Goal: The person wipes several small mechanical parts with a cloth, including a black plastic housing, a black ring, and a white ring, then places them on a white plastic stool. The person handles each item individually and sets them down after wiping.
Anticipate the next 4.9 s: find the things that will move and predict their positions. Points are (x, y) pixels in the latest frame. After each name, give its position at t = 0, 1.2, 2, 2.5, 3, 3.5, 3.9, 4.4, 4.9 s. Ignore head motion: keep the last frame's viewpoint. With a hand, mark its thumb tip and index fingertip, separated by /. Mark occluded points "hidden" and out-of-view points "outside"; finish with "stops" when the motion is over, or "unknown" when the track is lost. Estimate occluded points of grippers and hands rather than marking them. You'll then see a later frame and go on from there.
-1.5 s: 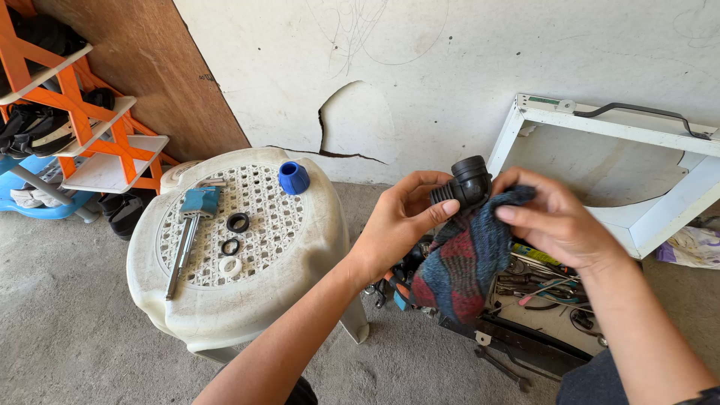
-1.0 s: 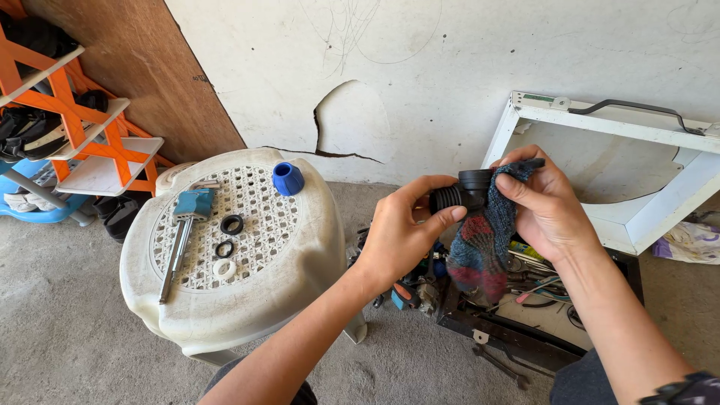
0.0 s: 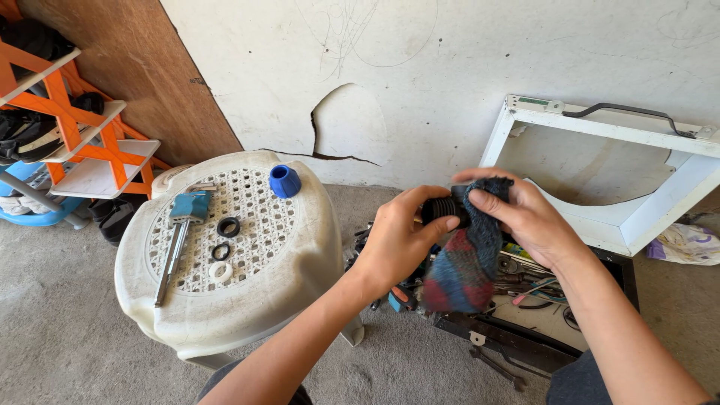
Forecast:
black plastic elbow fitting: (446, 209) (451, 198) (457, 189) (456, 193) (453, 189) (442, 190) (439, 192) (438, 197) (429, 193)
blue and red striped knit cloth: (467, 256) (481, 256) (471, 259) (467, 258) (483, 241) (461, 252) (456, 256) (445, 260) (442, 257)
left hand: (460, 218)/(450, 189) (445, 217)/(441, 187) (454, 220)/(444, 185) (458, 223)/(447, 180) (449, 210)/(438, 189) (453, 220)/(439, 183) (450, 224)/(445, 176) (453, 216)/(442, 184) (442, 206)/(436, 181)
right hand: (474, 196)/(460, 186) (471, 207)/(456, 184) (467, 200)/(458, 172) (486, 177)/(461, 175) (486, 183)/(487, 178) (463, 204)/(464, 193) (455, 209)/(457, 194) (464, 198)/(482, 180) (449, 207)/(451, 184)

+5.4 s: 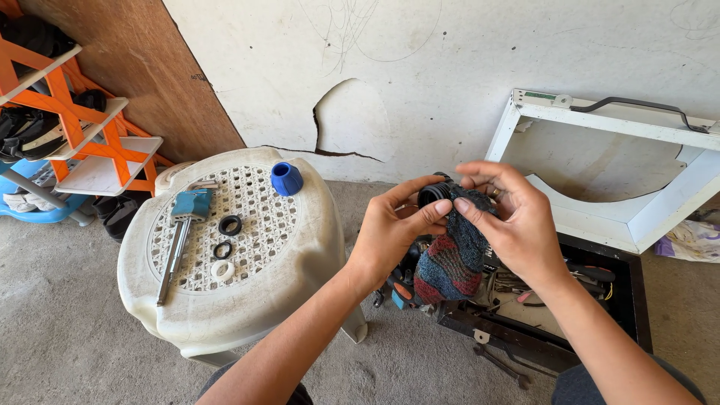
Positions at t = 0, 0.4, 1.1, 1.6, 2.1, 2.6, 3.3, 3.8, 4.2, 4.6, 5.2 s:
black plastic elbow fitting: (434, 195) (439, 199) (430, 194) (432, 196) (438, 191) (446, 202) (448, 184) (441, 193) (442, 186) (434, 185) (435, 199)
left hand: (446, 206)/(442, 181) (453, 218)/(445, 186) (444, 202)/(440, 180) (448, 209)/(437, 183) (456, 219)/(447, 172) (460, 228)/(450, 189) (421, 178)/(440, 183) (435, 185)/(441, 184) (443, 189)/(430, 194) (450, 196)/(421, 196) (446, 194)/(427, 204)
right hand: (458, 204)/(460, 176) (461, 201)/(453, 186) (453, 209)/(450, 193) (459, 205)/(462, 184) (464, 204)/(464, 194) (464, 194)/(468, 184) (483, 187)/(480, 177) (457, 195)/(455, 182) (462, 194)/(466, 185) (459, 192)/(461, 179) (459, 189)/(464, 174)

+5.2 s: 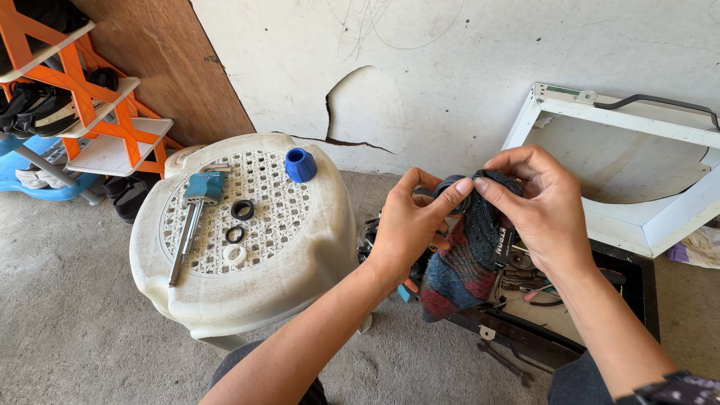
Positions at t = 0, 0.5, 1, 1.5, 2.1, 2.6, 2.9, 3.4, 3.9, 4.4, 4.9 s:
black plastic elbow fitting: (454, 191) (449, 192) (446, 185) (460, 190) (465, 184) (475, 188) (462, 205) (464, 181) (468, 180) (460, 178) (464, 171)
blue and red striped knit cloth: (467, 250) (450, 242) (451, 243) (460, 241) (462, 248) (481, 248) (482, 245) (486, 244) (491, 241) (510, 223) (459, 255)
left hand: (467, 186)/(445, 197) (454, 173)/(438, 193) (440, 172)/(444, 186) (460, 178)/(454, 186) (442, 173)/(459, 208) (446, 172)/(467, 207) (464, 188)/(457, 216) (438, 162)/(456, 204) (448, 177)/(452, 185) (440, 175)/(448, 187) (460, 180)/(445, 183)
right hand: (480, 181)/(486, 167) (471, 194)/(472, 175) (458, 196)/(471, 192) (478, 179)/(486, 179) (460, 196)/(466, 168) (510, 169)/(490, 168) (481, 184)/(468, 183) (488, 198)/(470, 170) (519, 160)/(502, 174) (499, 170)/(505, 163) (478, 175)/(497, 168)

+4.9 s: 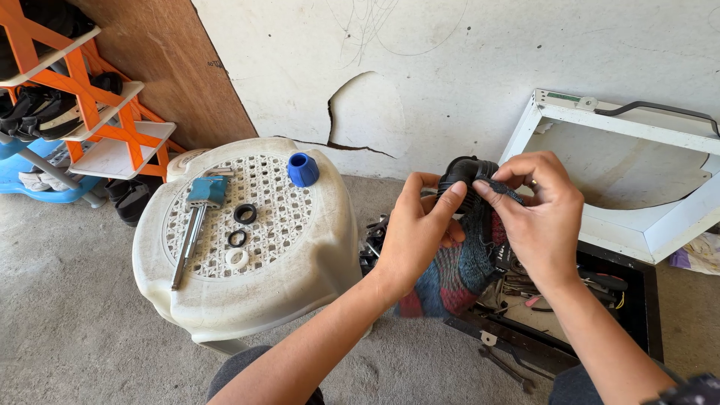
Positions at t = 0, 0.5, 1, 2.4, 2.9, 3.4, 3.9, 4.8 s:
black plastic elbow fitting: (464, 178) (458, 190) (454, 190) (451, 195) (433, 200) (451, 198) (425, 191) (453, 177)
blue and red striped knit cloth: (459, 261) (462, 255) (459, 264) (444, 270) (439, 249) (461, 256) (452, 249) (463, 226)
left hand: (460, 186)/(445, 189) (447, 187)/(447, 198) (441, 184)/(444, 201) (437, 190)/(436, 203) (417, 177)/(424, 202) (431, 187)/(444, 208) (397, 189)/(421, 209) (439, 177)/(435, 187)
right hand: (478, 182)/(497, 175) (474, 190)/(472, 176) (469, 199)/(464, 179) (465, 197)/(459, 186) (445, 222)/(441, 185) (467, 210)/(466, 197) (471, 197)/(468, 183) (509, 167)/(507, 171)

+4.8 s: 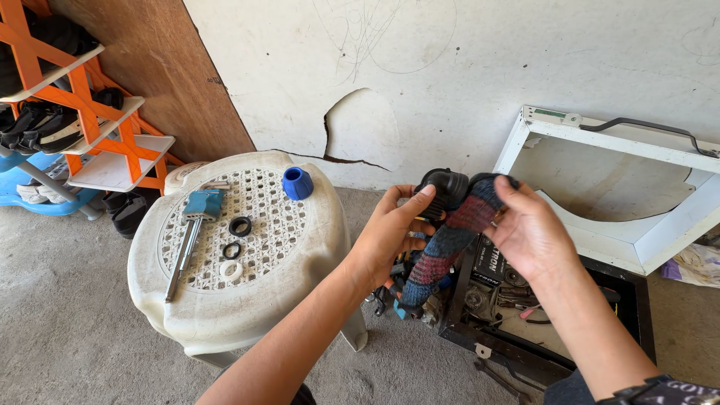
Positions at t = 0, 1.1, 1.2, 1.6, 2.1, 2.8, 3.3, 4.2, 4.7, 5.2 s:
black plastic elbow fitting: (442, 189) (424, 184) (433, 195) (410, 173) (414, 196) (415, 200) (407, 192) (400, 201) (405, 203) (325, 170)
blue and red striped knit cloth: (453, 236) (422, 240) (426, 237) (469, 237) (460, 240) (455, 260) (465, 266) (452, 265) (443, 263) (418, 218)
left hand: (428, 189)/(425, 198) (422, 201)/(409, 178) (434, 222)/(420, 183) (401, 183)/(406, 185) (416, 192)/(414, 192) (413, 194)/(412, 197) (402, 188)/(397, 190) (393, 198)/(407, 187) (430, 207)/(426, 201) (349, 160)/(344, 159)
right hand: (495, 179)/(495, 183) (456, 204)/(455, 167) (466, 193)/(455, 175) (504, 176)/(508, 161) (489, 191)/(487, 170) (485, 186)/(475, 182) (465, 199)/(457, 196) (460, 201)/(453, 196) (451, 211)/(447, 197) (483, 227)/(476, 229)

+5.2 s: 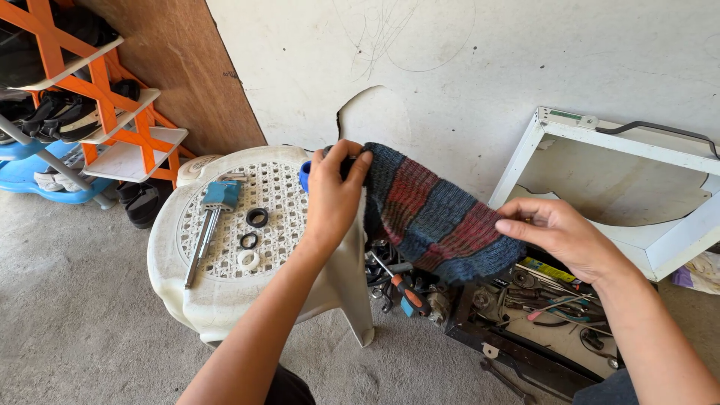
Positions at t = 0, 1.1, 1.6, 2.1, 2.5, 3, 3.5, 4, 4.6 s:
black plastic elbow fitting: (344, 165) (415, 198) (387, 169) (439, 184) (422, 202) (431, 179) (423, 211) stops
blue and red striped knit cloth: (433, 216) (440, 251) (450, 252) (466, 252) (455, 269) (446, 252) (466, 284) (451, 264) (454, 251)
left hand: (368, 156)/(362, 155) (426, 182)/(428, 192) (417, 181)/(406, 177) (430, 217)/(450, 201) (452, 210)/(449, 203) (458, 211)/(463, 196) (449, 224)/(447, 217) (458, 229)/(457, 226) (448, 201)/(457, 199)
right hand: (498, 228)/(490, 230) (446, 219)/(450, 211) (475, 203)/(467, 203) (470, 204)/(460, 207) (462, 209)/(454, 216) (477, 204)/(462, 212) (460, 213)/(454, 215) (466, 218)/(457, 223) (463, 209)/(463, 200)

